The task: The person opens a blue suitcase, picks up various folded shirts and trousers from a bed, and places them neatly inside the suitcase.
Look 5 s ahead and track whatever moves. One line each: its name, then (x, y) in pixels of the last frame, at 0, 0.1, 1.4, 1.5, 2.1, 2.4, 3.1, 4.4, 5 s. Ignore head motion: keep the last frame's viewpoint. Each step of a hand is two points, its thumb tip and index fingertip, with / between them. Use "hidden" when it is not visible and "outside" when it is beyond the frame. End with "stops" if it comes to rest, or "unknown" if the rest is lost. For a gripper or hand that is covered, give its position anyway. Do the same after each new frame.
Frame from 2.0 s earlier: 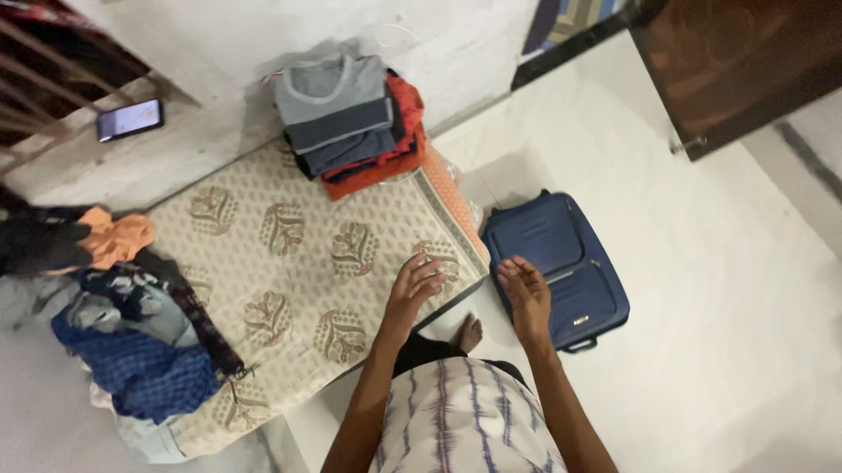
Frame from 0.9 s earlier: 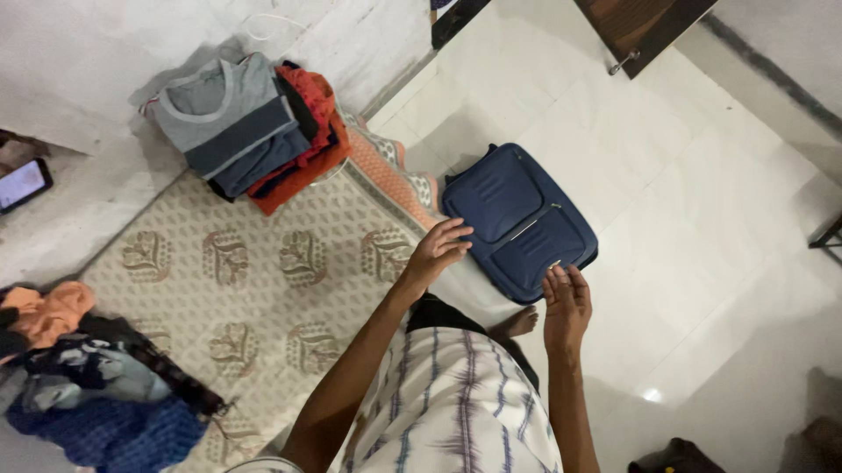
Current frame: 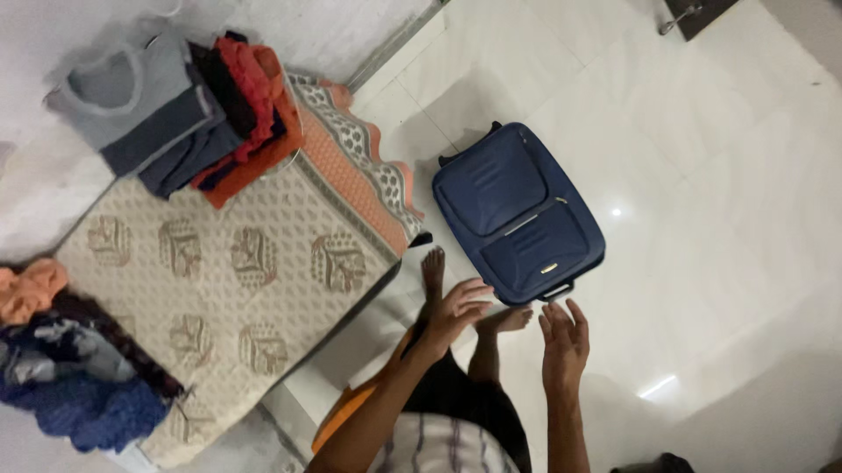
blue suitcase with maroon lining: (518, 214) (518, 214) (506, 200) (504, 200) (493, 197) (495, 199) (475, 218) (480, 247) (471, 255)
left hand: (481, 309)/(480, 280) (482, 300)/(482, 273) (435, 217)/(418, 221) (434, 222)/(415, 223) (430, 170)/(405, 152) (433, 164)/(410, 149) (399, 145)/(399, 165) (493, 285)/(474, 282) (464, 287)/(462, 277)
right hand: (559, 314)/(566, 299) (551, 308)/(560, 295) (521, 278)/(516, 284) (532, 271)/(540, 284) (558, 206)/(582, 217) (558, 208)/(582, 216) (558, 229)/(569, 235) (532, 273)/(546, 264) (552, 277)/(552, 274)

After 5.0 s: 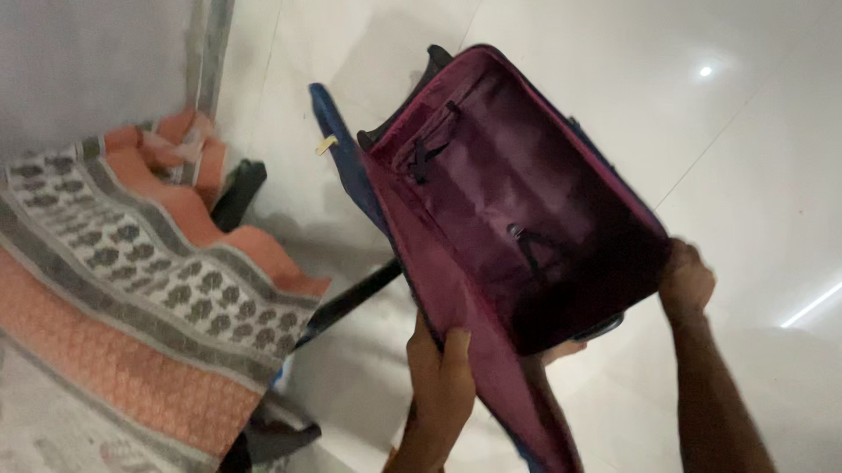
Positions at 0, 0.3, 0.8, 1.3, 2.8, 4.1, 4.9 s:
blue suitcase with maroon lining: (507, 210) (484, 220) (506, 287) (449, 291) outside stops
left hand: (459, 333)/(460, 299) (392, 350)/(388, 319) (298, 316)/(339, 285) (316, 147)/(284, 116) outside outside outside
right hand: (672, 253)/(670, 246) (618, 328)/(623, 315) (469, 367)/(478, 367) (534, 369)/(535, 367) outside unknown

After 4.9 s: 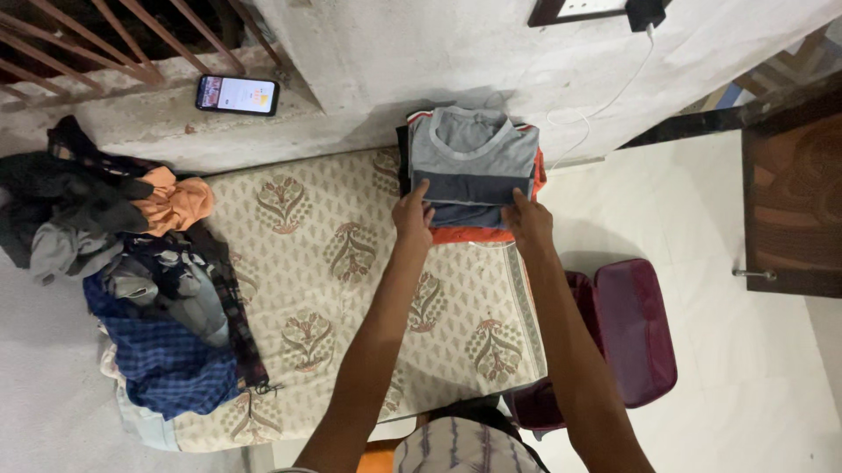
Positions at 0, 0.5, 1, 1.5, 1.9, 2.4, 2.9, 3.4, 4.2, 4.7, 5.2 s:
gray T-shirt with dark stripe: (471, 160) (477, 156) (457, 345) (457, 321) (453, 306) (417, 262) stops
folded slate-blue trousers: (468, 215) (468, 215) (468, 215) (468, 215) (468, 215) (468, 215) (470, 151) (469, 153) (470, 311) (467, 297) (458, 297)
left hand: (425, 185)/(423, 192) (429, 162)/(426, 161) (416, 327)/(415, 325) (431, 319)/(424, 312) (435, 322)/(429, 318) (425, 256)/(409, 248) (443, 178)/(425, 183) (454, 177)/(446, 169) (442, 322)/(431, 307) (439, 325)/(429, 304) (429, 311)/(404, 307)
right hand: (519, 191)/(515, 202) (540, 161)/(539, 165) (517, 318)/(517, 318) (522, 314)/(526, 318) (515, 324)/(512, 322) (526, 276)/(523, 271) (476, 220)/(472, 220) (514, 185)/(482, 170) (515, 312)/(511, 303) (511, 309)/(506, 297) (502, 317)/(503, 316)

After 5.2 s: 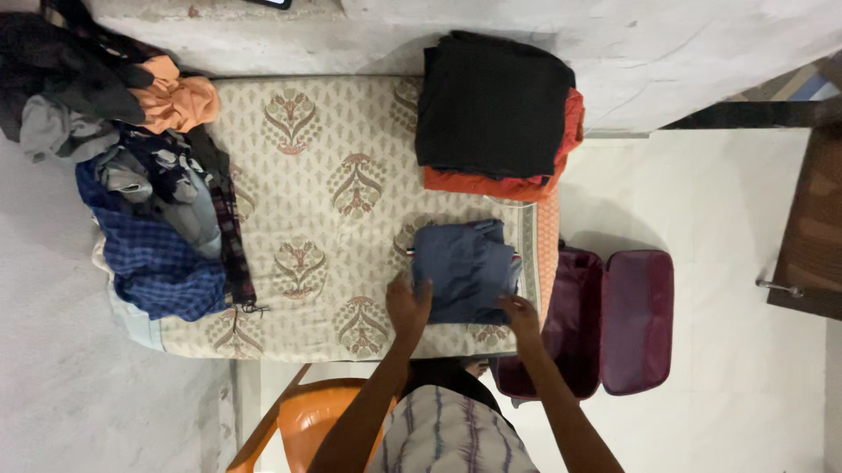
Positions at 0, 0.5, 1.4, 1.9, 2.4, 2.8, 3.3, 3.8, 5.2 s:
folded black trousers: (493, 106) (502, 116) (488, 120) (483, 114) (477, 117) (471, 106) (447, 160) (480, 306) (582, 391)
left hand: (429, 281)/(404, 271) (443, 142)/(433, 143) (437, 140)/(422, 137) (429, 112)/(421, 119) (422, 150)/(408, 151) (421, 120)/(441, 108) (441, 176)/(419, 143) (520, 376)/(498, 322) (606, 388)/(590, 362)
right hand: (503, 301)/(504, 300) (516, 246)/(522, 242) (531, 147)/(560, 148) (539, 128)/(541, 140) (534, 118)/(535, 120) (512, 119)/(516, 110) (518, 232)/(521, 199) (610, 396)/(548, 371) (672, 400)/(662, 387)

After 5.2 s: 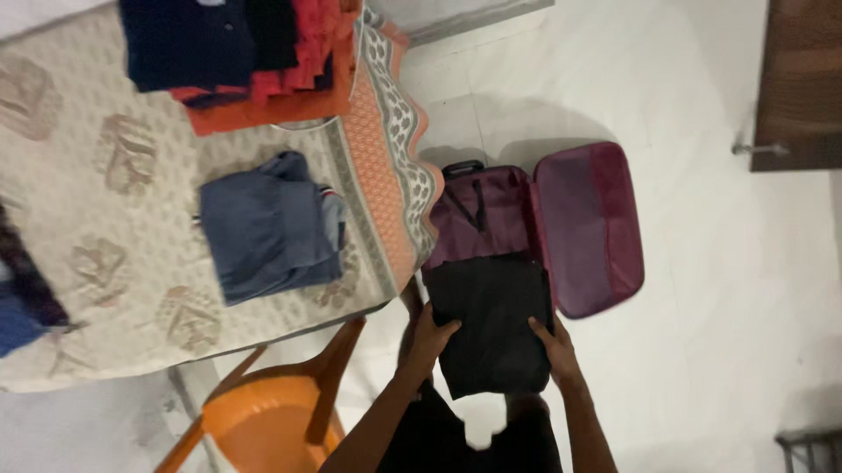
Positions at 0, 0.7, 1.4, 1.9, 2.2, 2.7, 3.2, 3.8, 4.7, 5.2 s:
folded black trousers: (489, 323) (520, 251) (527, 206) (460, 206) stops
navy garment with yellow mark: (187, 39) (187, 39) (187, 39) (187, 39) (187, 39) (187, 39) (187, 39) (187, 39) (119, 21) (96, 22)
left hand: (460, 322)/(446, 296) (483, 230)/(468, 220) (473, 219)/(461, 205) (458, 284)/(455, 269) (430, 345)/(435, 317) outside/(274, 433) outside outside outside outside
right hand: (531, 319)/(533, 304) (525, 214)/(550, 209) (528, 206)/(549, 197) (484, 274)/(496, 262) (456, 323)/(468, 306) outside/(358, 453) outside (56, 392)/(71, 356) outside/(24, 130) outside/(5, 142)

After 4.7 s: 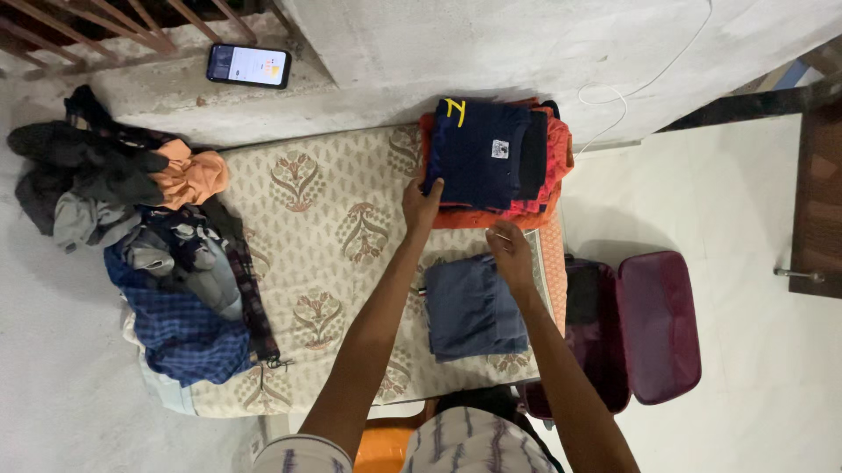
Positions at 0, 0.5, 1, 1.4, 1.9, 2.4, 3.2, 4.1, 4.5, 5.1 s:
navy garment with yellow mark: (476, 154) (477, 156) (481, 193) (473, 293) (467, 294) (468, 306) (468, 306) (468, 306) (468, 306) hidden
small folded black garment: (534, 154) (534, 154) (534, 154) (534, 154) (534, 154) (534, 154) (481, 152) (497, 140) (472, 224) (469, 314)
left hand: (441, 180)/(429, 180) (449, 171)/(441, 169) (469, 194)/(463, 182) (446, 293)/(445, 285) (444, 318)/(437, 312) (434, 321)/(419, 317) (440, 154)/(426, 156) (493, 127)/(479, 113) (456, 224)/(439, 192) (428, 314)/(414, 301)
right hand: (490, 235)/(498, 224) (478, 236)/(476, 228) (531, 205)/(499, 196) (508, 290)/(507, 282) (501, 311)/(503, 305) (530, 322)/(530, 316) (517, 153)/(540, 143) (472, 203)/(461, 199) (537, 217)/(507, 201) (515, 310)/(518, 300)

